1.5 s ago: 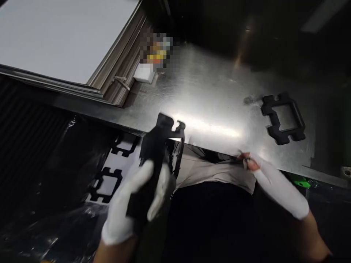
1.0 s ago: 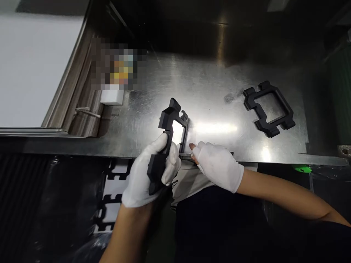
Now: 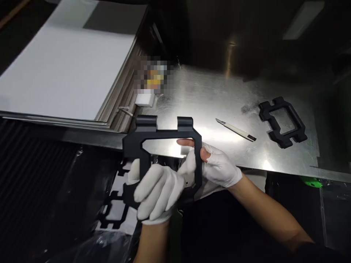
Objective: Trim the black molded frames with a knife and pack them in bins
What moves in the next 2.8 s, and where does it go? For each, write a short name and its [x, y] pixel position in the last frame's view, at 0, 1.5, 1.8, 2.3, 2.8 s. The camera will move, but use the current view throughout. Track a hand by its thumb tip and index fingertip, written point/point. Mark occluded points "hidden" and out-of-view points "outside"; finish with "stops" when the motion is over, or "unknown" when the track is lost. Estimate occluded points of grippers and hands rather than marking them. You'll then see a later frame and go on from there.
black molded frame: [163, 157] [175, 193] [175, 195] [175, 194] [175, 200]
white sponge block: [145, 98] [170, 191] [173, 193] [173, 172] [165, 197]
left hand: [131, 167]/[138, 198] [175, 221]/[176, 216] [175, 226]/[174, 221] [176, 222]/[178, 211] [178, 216]/[181, 208]
right hand: [198, 142]/[176, 147] [175, 196]/[166, 186] [177, 196]/[169, 188] [177, 179]/[170, 172] [172, 208]/[155, 202]

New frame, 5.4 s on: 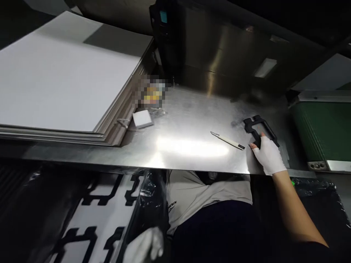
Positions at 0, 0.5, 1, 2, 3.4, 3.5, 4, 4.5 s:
black molded frame: [260, 131] [230, 177] [203, 200] [207, 191] [200, 200] [200, 200] [199, 204] [244, 155]
white utility knife: [228, 140] [228, 140] [239, 144] [208, 214] [217, 218] [217, 218] [216, 217] [261, 166]
right hand: [251, 141]/[256, 130] [231, 170]/[227, 161] [238, 148]/[237, 148] [207, 210]/[214, 226] [218, 216]/[222, 225] [218, 216]/[222, 225] [218, 217]/[223, 227] [261, 167]/[259, 179]

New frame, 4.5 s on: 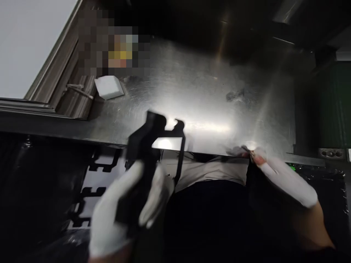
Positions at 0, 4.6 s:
right hand: [252, 155]/[248, 167] outside

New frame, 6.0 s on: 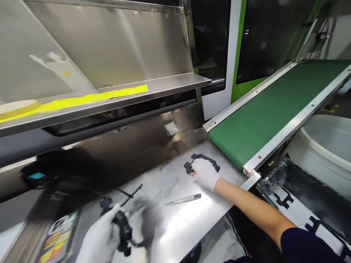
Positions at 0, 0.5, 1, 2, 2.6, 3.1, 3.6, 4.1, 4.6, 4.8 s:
white utility knife: [184, 199] [184, 199] [184, 199] outside outside outside outside outside outside outside
right hand: [189, 174]/[191, 169] [337, 132]/[313, 135] [201, 207]/[205, 213] outside outside outside outside outside outside outside

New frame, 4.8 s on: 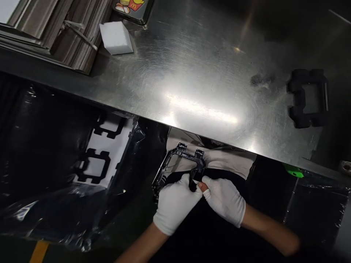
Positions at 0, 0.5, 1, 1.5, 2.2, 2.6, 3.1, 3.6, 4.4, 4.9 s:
white utility knife: [199, 183] [227, 172] [225, 113] [213, 113] [252, 111] stops
white sponge block: [116, 38] [116, 38] [116, 38] [116, 38] [116, 38] [116, 38] [131, 89] [147, 142] [142, 171] [142, 169]
black molded frame: [179, 169] [170, 163] [205, 94] [212, 95] [179, 107] [130, 140] [145, 161] [146, 167] [146, 170] [147, 170]
left hand: [196, 183]/[187, 184] [169, 174]/[175, 192] [210, 79]/[217, 105] [210, 84]/[218, 108] [140, 97]/[147, 128] [40, 140]/[135, 145] [150, 193]/[157, 163] [146, 195]/[151, 185] [147, 195]/[152, 190] [147, 197]/[153, 189]
right hand: [200, 183]/[203, 191] [225, 174]/[224, 184] [229, 117]/[226, 116] [217, 119]/[214, 116] [231, 98]/[209, 91] [210, 130]/[199, 137] [111, 52]/[106, 46] [138, 163]/[127, 148] [137, 178]/[119, 162] [139, 175]/[119, 158]

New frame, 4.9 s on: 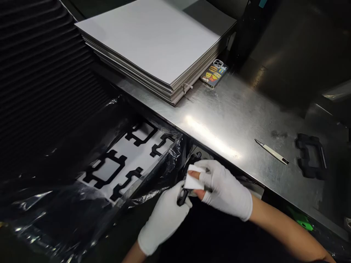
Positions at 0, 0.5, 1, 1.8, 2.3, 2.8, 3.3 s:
white sponge block: [195, 178] [195, 176] [192, 181] [187, 192] [188, 188] [244, 145] [247, 127]
black molded frame: [187, 181] [186, 183] [189, 169] [190, 161] [191, 161] [193, 153] [212, 110]
left hand: [184, 206]/[191, 200] [191, 194]/[192, 191] [191, 195]/[192, 195] [192, 192]/[193, 190] [190, 194]/[192, 191] [187, 161]/[191, 179] [185, 119]/[185, 111]
right hand: [198, 181]/[190, 164] [190, 191]/[185, 173] [190, 193]/[183, 181] [186, 198]/[179, 184] [185, 191]/[181, 182] [241, 148]/[249, 142] [237, 130]/[240, 119]

